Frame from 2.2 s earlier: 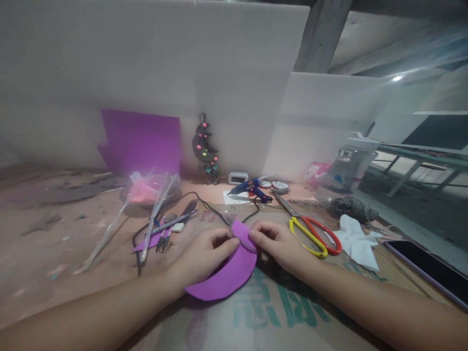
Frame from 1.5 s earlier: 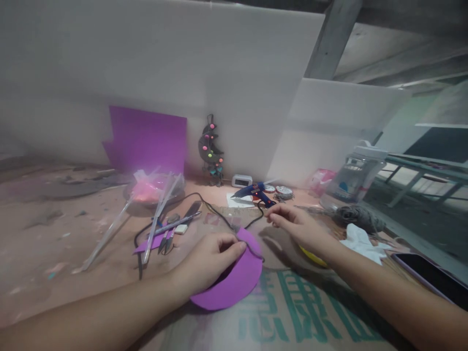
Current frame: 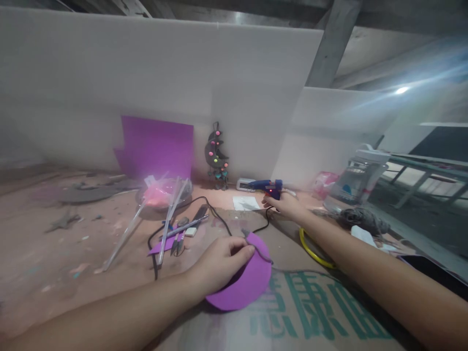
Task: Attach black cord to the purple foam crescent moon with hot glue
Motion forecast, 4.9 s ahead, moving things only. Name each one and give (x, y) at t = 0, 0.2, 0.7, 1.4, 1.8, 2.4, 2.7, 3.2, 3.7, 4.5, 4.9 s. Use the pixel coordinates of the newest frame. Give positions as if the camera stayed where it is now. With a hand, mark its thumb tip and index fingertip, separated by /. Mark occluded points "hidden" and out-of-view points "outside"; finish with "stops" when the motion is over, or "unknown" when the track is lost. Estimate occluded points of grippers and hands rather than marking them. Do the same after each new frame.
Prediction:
blue hot glue gun: (268, 187) (282, 193) (295, 234) (292, 247) (290, 248) (290, 251) (290, 250) (290, 250) (290, 249) stops
left hand: (256, 247)/(255, 260) (254, 245)/(252, 260) (255, 248)/(251, 264) (252, 246)/(242, 265) stops
right hand: (266, 199)/(264, 202) (272, 205)/(267, 203) (282, 242)/(278, 241) (279, 255)/(281, 258) (278, 256)/(285, 258) (276, 256)/(289, 261) (277, 257)/(289, 261) (277, 257)/(290, 260) (278, 256)/(288, 258) (283, 254)/(287, 253) (283, 251)/(286, 252)

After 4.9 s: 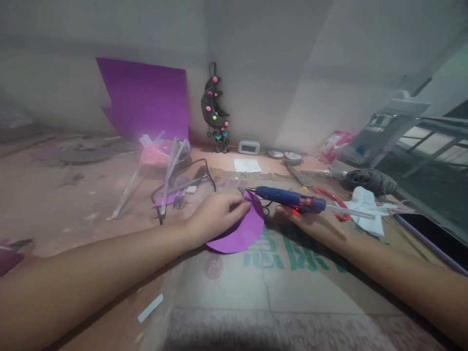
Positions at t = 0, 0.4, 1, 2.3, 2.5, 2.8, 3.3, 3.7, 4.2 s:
purple foam crescent moon: (244, 230) (248, 233) (250, 236) (248, 227) (249, 227) (249, 227) (250, 228) (251, 236) (251, 242)
blue hot glue gun: (288, 200) (294, 186) (275, 157) (267, 155) stops
short dark cord: (257, 214) (259, 214) (261, 217) (259, 207) (260, 208) (259, 208) (273, 211) (278, 209) (272, 212)
left hand: (249, 204)/(240, 218) (252, 206)/(241, 220) (254, 210)/(246, 222) (251, 201)/(240, 215) (252, 201)/(240, 215) (251, 202)/(241, 216) (253, 203)/(241, 217) (256, 211)/(241, 225) (257, 218)/(244, 231)
right hand: (280, 206)/(283, 208) (282, 191)/(280, 197) (273, 164)/(275, 166) (273, 212)/(262, 189) (277, 221)/(264, 208) (270, 219)/(256, 188) (271, 206)/(271, 213) (275, 188)/(270, 186) (266, 212)/(254, 184)

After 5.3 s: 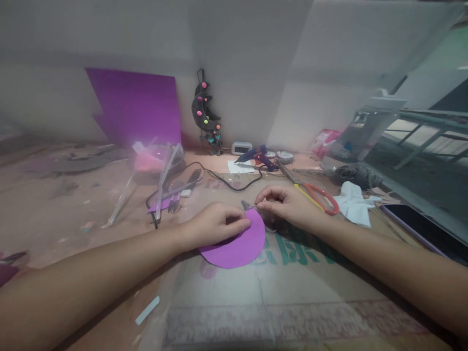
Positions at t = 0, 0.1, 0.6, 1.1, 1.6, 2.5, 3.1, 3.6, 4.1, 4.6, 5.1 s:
purple foam crescent moon: (246, 246) (246, 246) (248, 250) (250, 244) (246, 233) (258, 252) (259, 257) (261, 264) (261, 268) (256, 246) (253, 223)
short dark cord: (262, 210) (262, 210) (262, 213) (263, 208) (258, 207) (249, 204) (250, 209) (252, 215) (251, 215) (245, 200) (236, 187)
left hand: (250, 224)/(235, 233) (249, 224)/(235, 234) (251, 229)/(237, 238) (251, 219)/(237, 233) (248, 207)/(240, 221) (248, 203)/(243, 211) (247, 207)/(244, 214) (249, 214)/(248, 218) (250, 217)/(250, 222) (243, 199)/(239, 207) (230, 183)/(235, 187)
right hand: (257, 205)/(257, 206) (257, 203)/(258, 206) (255, 201)/(260, 206) (258, 198)/(256, 193) (255, 204)/(265, 219) (259, 199)/(256, 189) (253, 206)/(255, 210) (254, 206)/(257, 215) (254, 208)/(255, 218) (268, 187)/(260, 195) (258, 197)/(268, 213)

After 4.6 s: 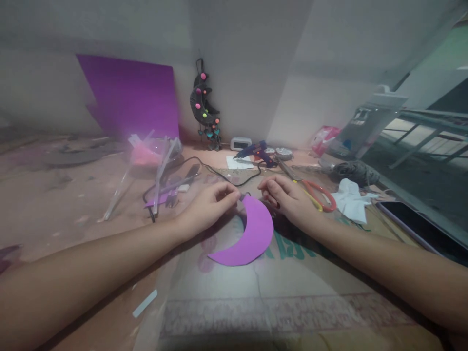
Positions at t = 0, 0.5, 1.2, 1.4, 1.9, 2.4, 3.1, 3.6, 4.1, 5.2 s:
purple foam crescent moon: (254, 241) (252, 218) (246, 209) (248, 200) (255, 181) (243, 186) (255, 200) (255, 203) (260, 209) (255, 201)
blue hot glue gun: (254, 152) (254, 152) (254, 152) (254, 152) (254, 152) (254, 152) (254, 152) (254, 152) (256, 151) (300, 165)
short dark cord: (244, 196) (235, 183) hidden hidden hidden hidden (243, 213) (238, 214) (235, 216) (235, 217)
left hand: (242, 195)/(238, 203) (229, 178)/(234, 183) (243, 197)/(244, 203) (239, 193)/(241, 195) (247, 208)/(251, 190) (235, 185)/(233, 199) (244, 195)/(240, 204) (241, 192)/(234, 208) (243, 197)/(236, 208) (235, 190)/(230, 206)
right hand: (267, 183)/(259, 190) (257, 193)/(267, 209) (253, 203)/(253, 207) (254, 204)/(263, 219) (266, 190)/(256, 196) (254, 217)/(240, 198) (287, 161)/(279, 172) (275, 191)/(278, 193) (269, 156)/(269, 153) (289, 169)/(289, 170)

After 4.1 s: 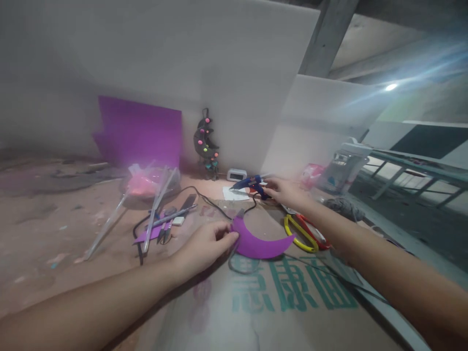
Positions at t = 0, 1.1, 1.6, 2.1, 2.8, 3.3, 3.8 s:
purple foam crescent moon: (257, 249) (252, 240) (250, 229) (251, 234) stops
blue hot glue gun: (252, 184) (294, 203) (281, 239) (279, 239) stops
short dark cord: (232, 256) (232, 258) (235, 243) (234, 243) (235, 245) hidden hidden
left hand: (240, 234)/(233, 247) (232, 227)/(227, 245) (232, 225)/(229, 245) (233, 232)/(234, 250) (233, 234)/(233, 251) stops
right hand: (264, 190)/(263, 187) (283, 206)/(283, 207) (265, 247)/(264, 245) unknown

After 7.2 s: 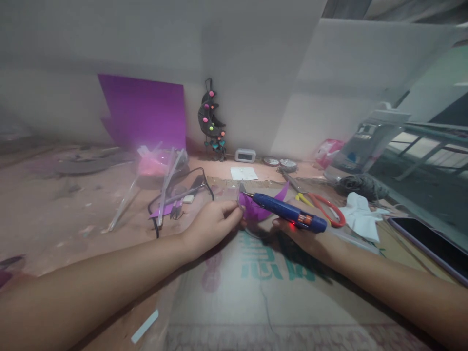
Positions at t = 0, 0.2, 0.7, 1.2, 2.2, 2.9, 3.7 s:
purple foam crescent moon: (259, 211) (259, 210) (259, 211) (257, 205) (272, 234) (257, 198) (256, 200)
blue hot glue gun: (287, 212) (288, 211) (288, 210) (304, 200) (258, 163) stops
short dark cord: (246, 224) (246, 224) (245, 221) (244, 215) (245, 233) (237, 206) (238, 206)
left hand: (242, 210)/(245, 226) (242, 210)/(244, 227) (242, 209)/(244, 226) (239, 201)/(239, 217) (248, 219)/(245, 231) (235, 193)/(228, 212) (235, 195)/(228, 212)
right hand: (274, 218)/(283, 227) (274, 217)/(285, 225) (276, 216)/(286, 227) (290, 205)/(290, 205) (259, 168)/(261, 168) (286, 177)/(289, 187) (286, 229)/(286, 232)

